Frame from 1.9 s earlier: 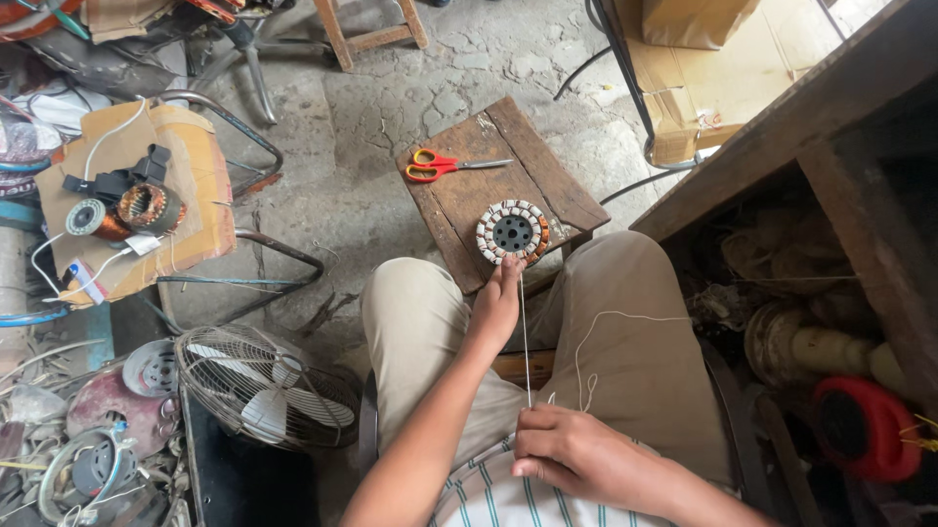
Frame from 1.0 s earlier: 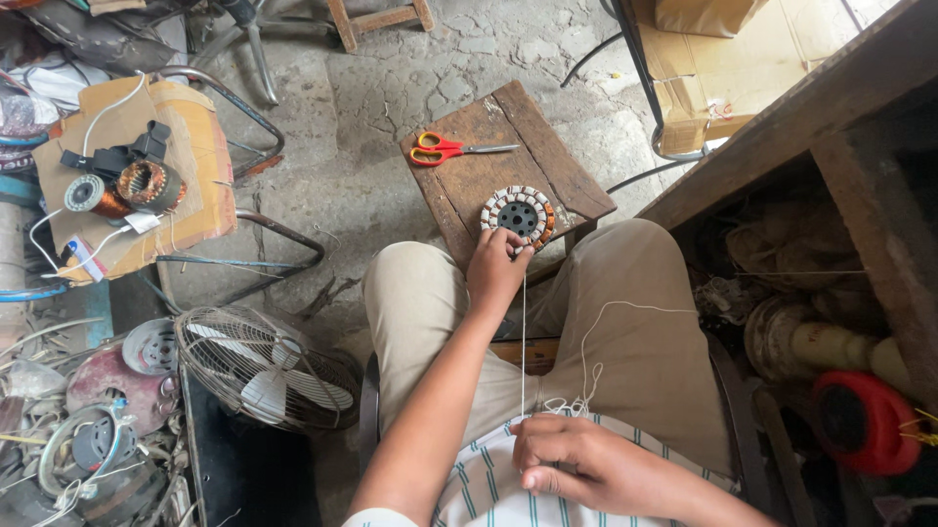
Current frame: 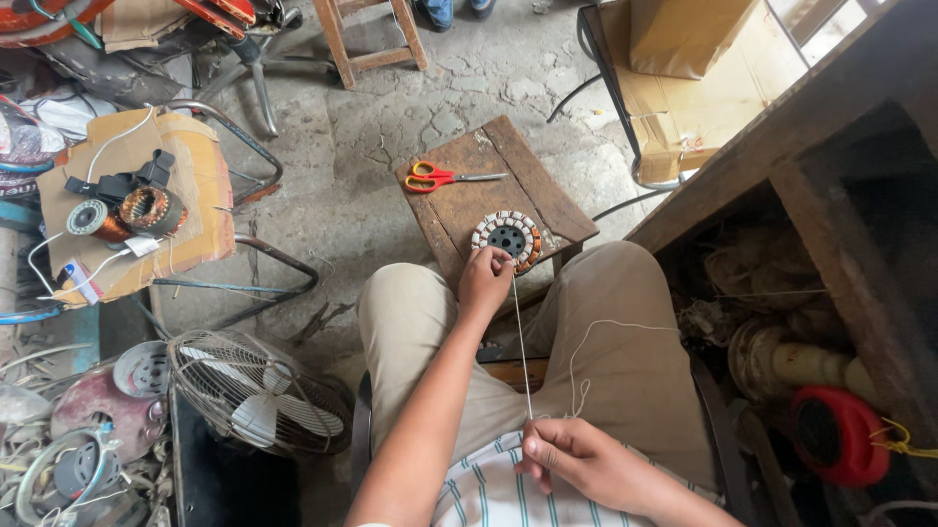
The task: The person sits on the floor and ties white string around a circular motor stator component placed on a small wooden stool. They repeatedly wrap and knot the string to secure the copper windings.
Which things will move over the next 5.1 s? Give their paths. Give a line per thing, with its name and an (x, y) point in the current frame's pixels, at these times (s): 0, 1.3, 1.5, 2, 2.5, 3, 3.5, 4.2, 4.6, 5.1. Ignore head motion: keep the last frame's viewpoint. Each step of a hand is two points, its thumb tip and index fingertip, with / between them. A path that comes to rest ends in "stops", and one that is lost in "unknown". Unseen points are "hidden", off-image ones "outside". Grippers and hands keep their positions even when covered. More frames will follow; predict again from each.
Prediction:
white string: (526, 373) (544, 370) (537, 370) (416, 322) (389, 337) (473, 376) (434, 296) (474, 362) (462, 351) (467, 287)
left hand: (511, 262)/(504, 259) (518, 306)/(525, 308) (459, 410)/(488, 401) (164, 435)/(203, 423) (150, 512)/(167, 503) (410, 373)/(382, 335) (267, 336)/(274, 334) (519, 258)/(506, 249) (505, 261)/(493, 279) (470, 253)/(473, 260)
right hand: (529, 442)/(536, 471) (568, 444)/(586, 449) (633, 328)/(628, 372) (692, 224)/(687, 256) (657, 240)/(624, 245) (628, 262)/(577, 264) (671, 256)/(659, 285) (518, 278)/(520, 273) (510, 267)/(516, 258) (511, 258)/(510, 250)

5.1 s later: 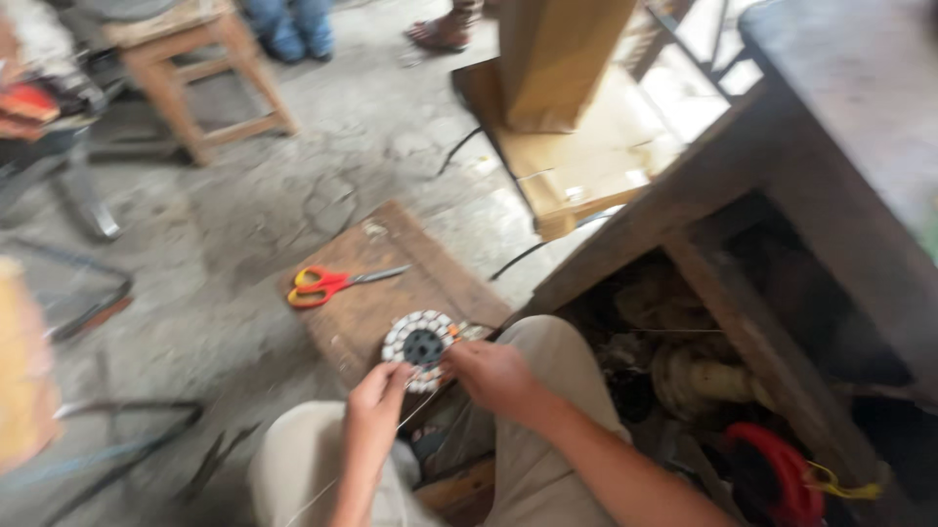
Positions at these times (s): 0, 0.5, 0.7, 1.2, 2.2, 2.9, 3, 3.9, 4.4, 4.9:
white string: (410, 414) (423, 390) (428, 387) (421, 388) (417, 468) (415, 477) (414, 477) (412, 474) (419, 452) (403, 502)
left hand: (405, 369)/(410, 371) (427, 391)/(418, 382) (428, 387)/(423, 395) (414, 378)/(429, 400) (436, 386)/(450, 404) (435, 388)/(443, 399) (434, 389)/(442, 400) (428, 379)/(443, 392) (427, 378)/(437, 402) (422, 368)/(433, 389)
right hand: (453, 371)/(451, 364) (440, 391)/(438, 380) (440, 398)/(439, 384) (439, 395)/(434, 384) (438, 384)/(433, 372) (440, 389)/(437, 372) (441, 388)/(437, 373) (439, 378)/(442, 371) (436, 376)/(439, 371) (439, 377)/(435, 364)

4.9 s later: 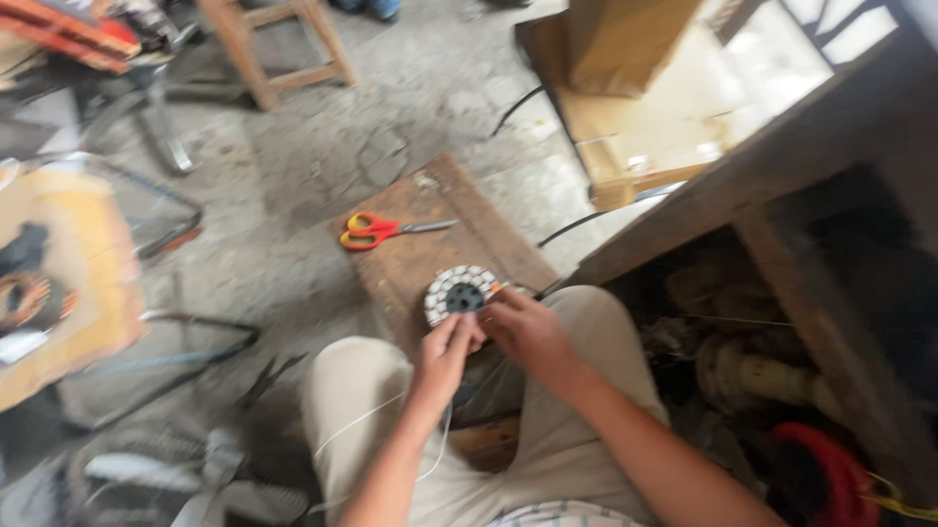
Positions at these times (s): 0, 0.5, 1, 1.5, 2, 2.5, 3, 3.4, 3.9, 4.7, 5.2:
white string: (443, 439) (453, 426) (465, 327) (476, 340) (474, 330) (472, 329) (471, 330) (469, 334) (470, 333) (473, 332) (462, 337)
left hand: (470, 319)/(479, 340) (471, 319)/(482, 343) (469, 345)/(450, 336) (461, 350)/(454, 345) (461, 351)/(462, 333) stops
right hand: (486, 329)/(484, 317) (483, 322)/(479, 310) (484, 314)/(483, 305) (485, 319)/(486, 309) (485, 324)/(484, 315) (481, 324)/(484, 316) (484, 330)/(485, 317) (484, 334)/(485, 322) (485, 332)/(485, 320) (480, 323)/(477, 316) (483, 328)/(467, 303)

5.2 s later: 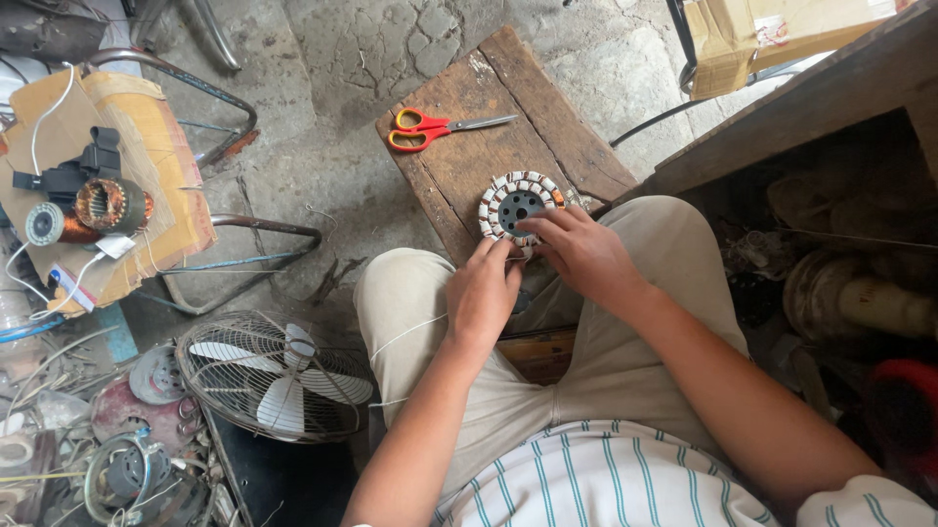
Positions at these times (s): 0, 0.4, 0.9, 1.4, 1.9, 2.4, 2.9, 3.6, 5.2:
white string: (519, 256) (531, 253) (531, 247) (531, 243) (528, 245) (526, 254) (536, 253) (538, 254) (546, 368)
left hand: (520, 265)/(515, 255) (525, 261)/(520, 255) (521, 250)/(515, 248) (519, 247)/(514, 246) (521, 244)/(523, 239) (516, 244)/(534, 223) (522, 246)/(550, 223) (537, 257)/(553, 224) (548, 317)/(541, 312)
right hand: (542, 248)/(525, 220) (547, 265)/(564, 239) (549, 238)/(554, 227) (542, 245)/(554, 230) (534, 269)/(543, 259) (543, 290)/(556, 285) (542, 293)/(556, 290) (540, 292)/(554, 288) outside

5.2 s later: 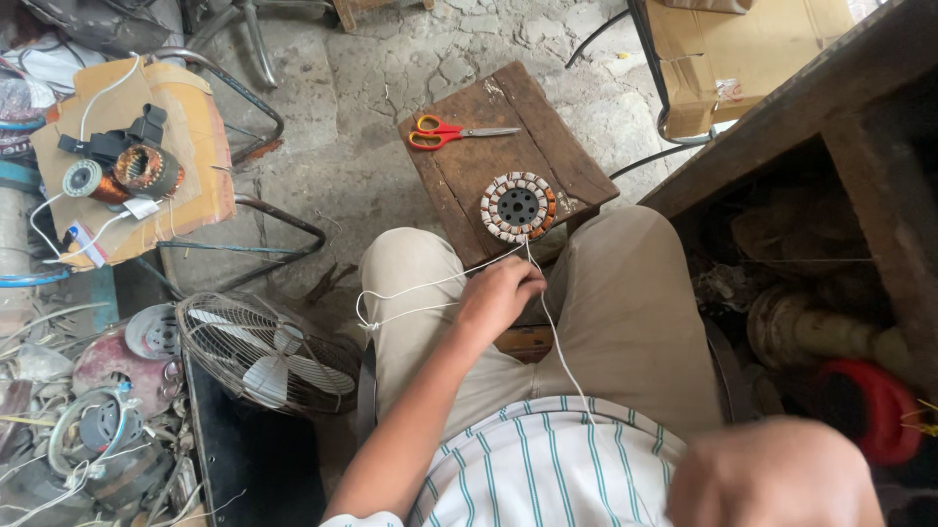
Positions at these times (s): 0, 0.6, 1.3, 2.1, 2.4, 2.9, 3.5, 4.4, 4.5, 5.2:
white string: (545, 310) (536, 300) (555, 298) (556, 316) (524, 235) (552, 284) (564, 292) (535, 268) (534, 278) (531, 304)
left hand: (543, 284)/(536, 282) (515, 225)/(513, 223) (518, 227)/(522, 221) (525, 229)/(534, 229) (484, 216)/(523, 214) (471, 214)/(509, 206) (483, 220)/(519, 209) (490, 214)/(519, 212) (493, 214)/(517, 213) (532, 220)/(524, 217)
right hand: outside (522, 252)/(531, 255) (600, 426)/(590, 415) (520, 241)/(530, 226) (539, 257)/(544, 264) (625, 436)/(638, 431) (629, 209)/(633, 201) (578, 335)/(584, 344) (574, 359)/(579, 370) (554, 420)/(563, 423)

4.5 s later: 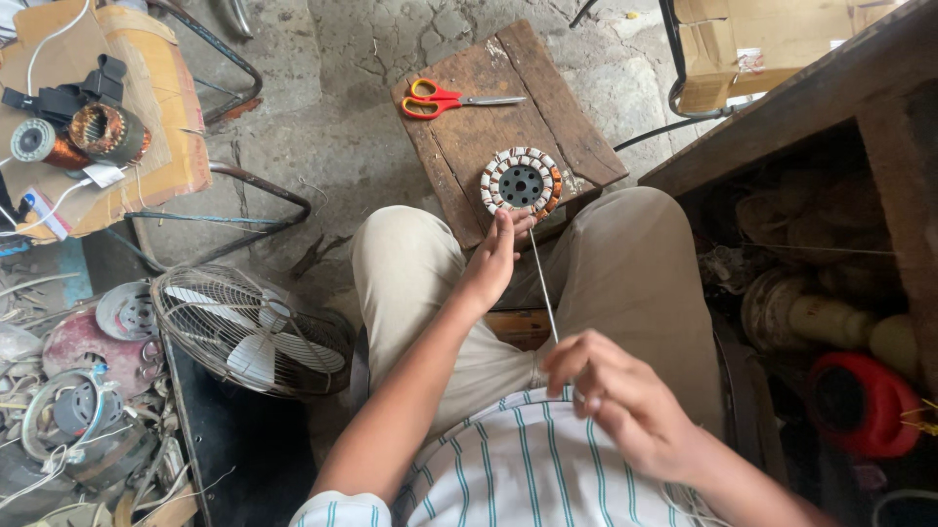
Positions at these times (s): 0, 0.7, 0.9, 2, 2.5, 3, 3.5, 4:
white string: (545, 293) (541, 319) (542, 320) (577, 297) (423, 259) (566, 234) (503, 284) (537, 214)
left hand: (501, 215)/(526, 211) (542, 219)/(533, 215) (537, 215)/(533, 210) (440, 353)/(467, 368) (145, 352)/(185, 334) (514, 290)/(516, 273) (234, 368)/(187, 324) (513, 215)/(517, 225)
right hand: (592, 400)/(597, 411) (569, 472)/(578, 473) (574, 485)/(583, 479) (738, 242)/(737, 289) (673, 167)/(676, 194) (684, 140)/(681, 176) (683, 151)/(678, 179) (587, 203)/(577, 229)

